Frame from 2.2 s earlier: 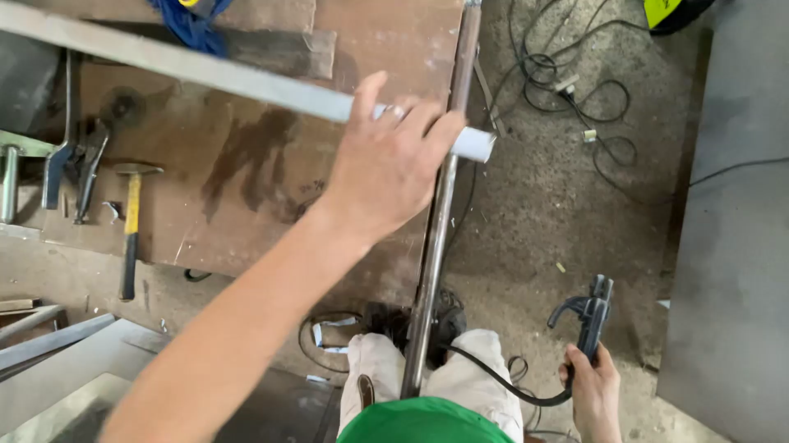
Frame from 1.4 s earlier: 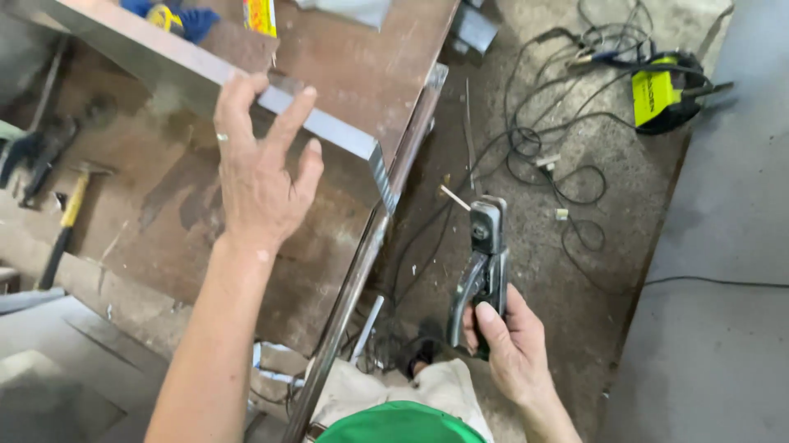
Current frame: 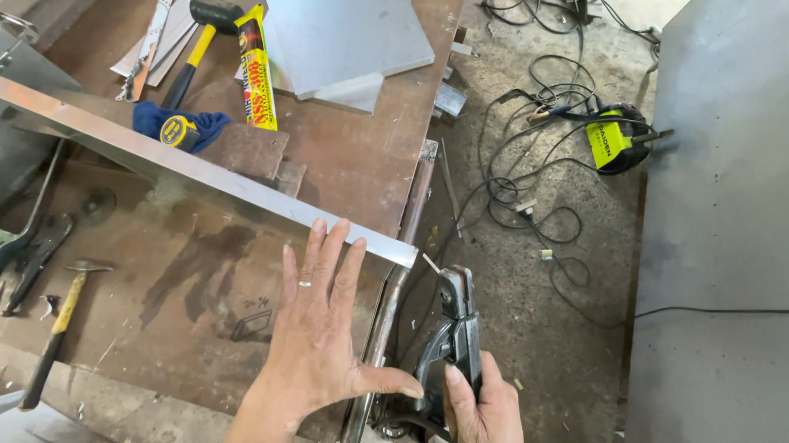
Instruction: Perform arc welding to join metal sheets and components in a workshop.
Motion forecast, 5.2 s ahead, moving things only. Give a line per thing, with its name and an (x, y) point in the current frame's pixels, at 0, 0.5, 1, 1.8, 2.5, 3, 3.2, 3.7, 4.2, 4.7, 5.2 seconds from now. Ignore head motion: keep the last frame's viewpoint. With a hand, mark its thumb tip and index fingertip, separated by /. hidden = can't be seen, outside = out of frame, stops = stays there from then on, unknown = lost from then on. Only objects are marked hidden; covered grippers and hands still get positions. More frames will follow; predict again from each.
rectangular sheet metal panel: (197, 185) (222, 200) (247, 202) (225, 196) (205, 187) stops
right hand: (452, 366)/(448, 364) (438, 378)/(450, 355) (454, 364)/(475, 363) (448, 364)/(464, 361) (449, 369)/(460, 358) (448, 369)/(459, 359) (449, 368)/(460, 359) (448, 367)/(459, 359) (452, 365)/(460, 353) (449, 368)/(459, 362) (448, 371)/(460, 366)

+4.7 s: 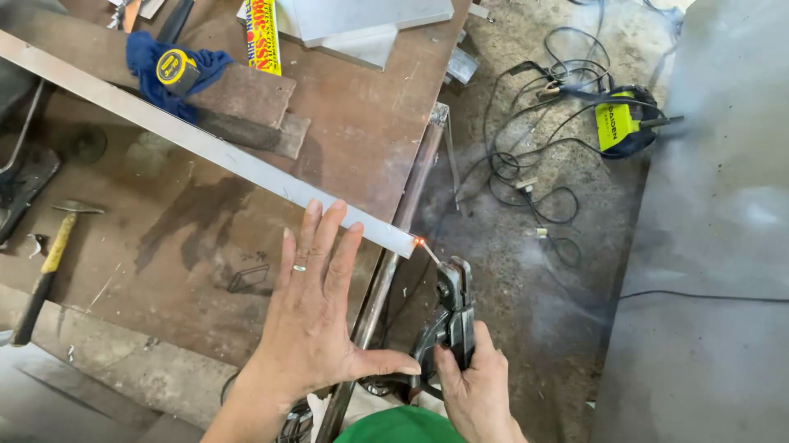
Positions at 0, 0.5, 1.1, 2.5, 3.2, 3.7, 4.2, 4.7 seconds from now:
left hand: (412, 370)/(345, 224) (409, 372)/(348, 225) (399, 369)/(344, 225) (406, 377)/(346, 226) (406, 377)/(348, 227) (405, 379)/(346, 226) (392, 371)/(348, 224) (407, 377)/(350, 225)

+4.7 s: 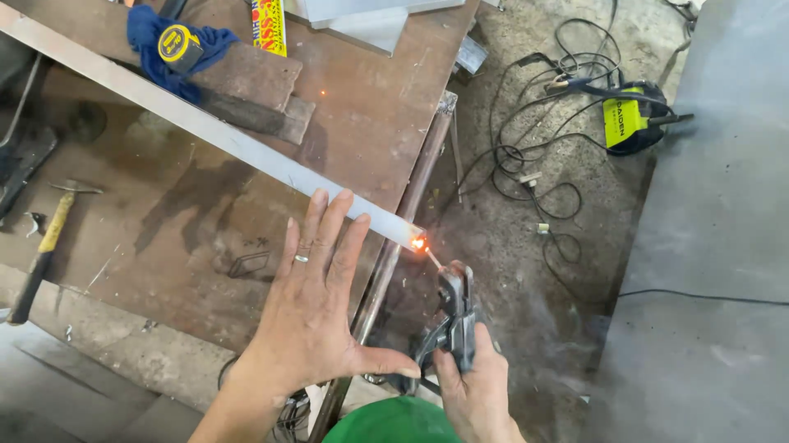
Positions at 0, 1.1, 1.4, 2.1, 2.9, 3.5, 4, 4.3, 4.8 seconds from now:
rectangular sheet metal panel: (203, 127) (253, 152) (252, 154) (212, 130) (190, 134) (194, 120) (185, 177) (203, 247) (215, 258)
black welding electrode holder with rod: (456, 324) (461, 297) (458, 298) (456, 311) (445, 311) (511, 308) (547, 321) (537, 317) (504, 318)
left hand: (410, 371)/(356, 216) (411, 356)/(362, 199) (412, 358)/(362, 200) (410, 365)/(362, 208) (404, 369)/(353, 209) (340, 226)/(324, 154) (234, 227)/(238, 189) (195, 321)/(204, 300) (198, 349)/(217, 305)
right hand: (442, 349)/(452, 339) (437, 323)/(445, 310) (437, 324)/(444, 309) (438, 333)/(445, 315) (432, 343)/(439, 321) (482, 329)/(486, 324) (518, 335)/(521, 341) (510, 333)/(512, 339) (483, 338)/(486, 341)

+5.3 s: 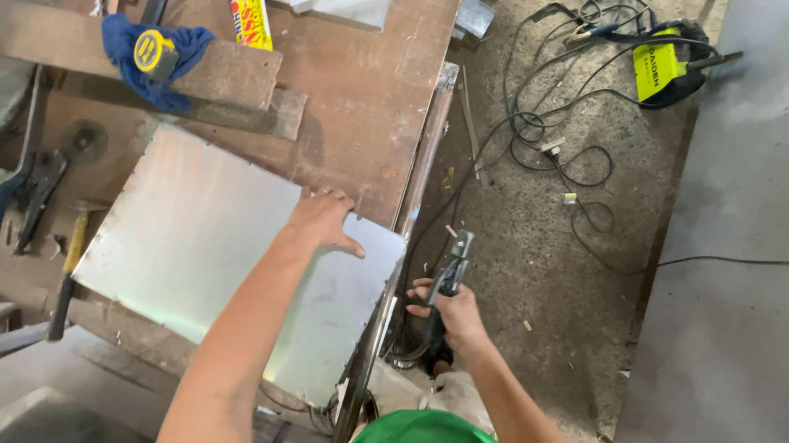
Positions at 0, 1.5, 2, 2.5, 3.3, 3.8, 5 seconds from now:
rectangular sheet metal panel: (234, 261) (274, 221) (228, 217) (227, 258) (225, 310) (219, 316) (160, 314)
black welding electrode holder with rod: (449, 281) (533, 216) (538, 220) (522, 212) (464, 326) (463, 326) (455, 331)
left hand: (360, 251)/(348, 199) (280, 302)/(293, 313) (362, 249)/(360, 133) (342, 252)/(333, 206) (443, 409)/(333, 276) (448, 418)/(331, 290) (442, 420)/(330, 313)
right hand: (422, 290)/(421, 287) (468, 230)/(496, 226) (454, 239)/(490, 233) (437, 242)/(475, 236) (452, 368)/(453, 350) (449, 365)/(452, 348) (442, 360)/(450, 346)

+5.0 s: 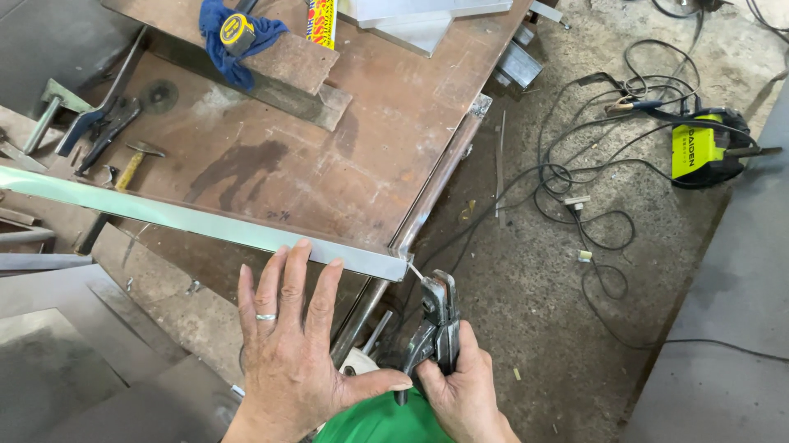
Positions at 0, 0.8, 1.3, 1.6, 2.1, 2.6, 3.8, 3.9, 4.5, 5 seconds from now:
rectangular sheet metal panel: (191, 219) (195, 221) (194, 219) (197, 220) (232, 211) (210, 227) (209, 240) (231, 242) (248, 238) (231, 236)
black welding electrode holder with rod: (440, 329) (441, 331) (437, 333) (440, 336) (454, 344) (447, 358) (434, 344) (437, 340) (431, 335) (431, 331)
left hand: (405, 383)/(326, 260) (406, 379)/(327, 258) (403, 384)/(327, 261) (401, 383)/(327, 260) (415, 393)/(350, 260) (403, 414)/(335, 273) (399, 390)/(322, 267) (404, 387)/(328, 263) (405, 384)/(339, 263) (404, 381)/(335, 265)
right hand: (422, 353)/(432, 341) (419, 354)/(432, 343) (416, 357)/(428, 343) (420, 359)/(432, 343) (434, 366)/(443, 354) (425, 381)/(438, 360) (416, 373)/(426, 345) (420, 360)/(432, 339) (413, 348)/(431, 338) (414, 344)/(430, 335)

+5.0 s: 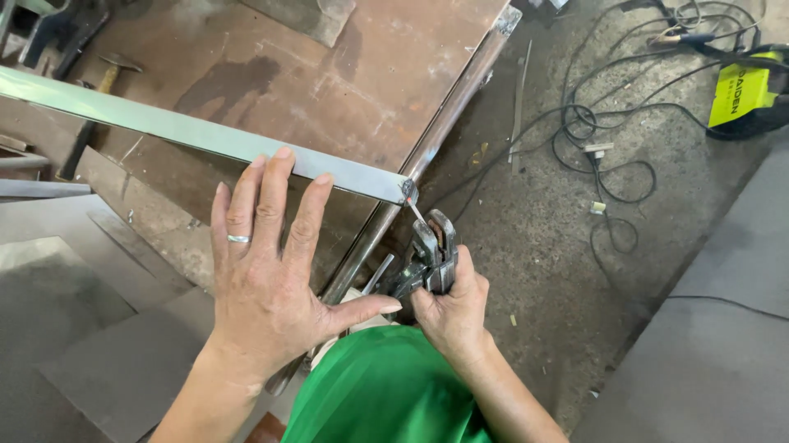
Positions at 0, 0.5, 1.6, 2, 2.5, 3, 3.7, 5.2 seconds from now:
rectangular sheet metal panel: (187, 133) (174, 149) (162, 149) (170, 149) (202, 156) (169, 154) (141, 156) (134, 186)
black welding electrode holder with rod: (434, 258) (432, 267) (431, 259) (435, 263) (421, 272) (419, 283) (426, 278) (548, 280)
left hand: (395, 306)/(317, 175) (396, 321)/(311, 186) (400, 323)/(306, 191) (396, 327)/(305, 191) (400, 330)/(315, 196) (397, 336)/(317, 195) (397, 345)/(304, 202) (99, 188)/(51, 156)
right hand: (415, 271)/(433, 262) (420, 288)/(429, 256) (418, 281)/(425, 259) (417, 282)/(423, 258) (407, 296)/(411, 270) (406, 298)/(411, 268) (413, 303)/(416, 268) (511, 282)/(518, 295)

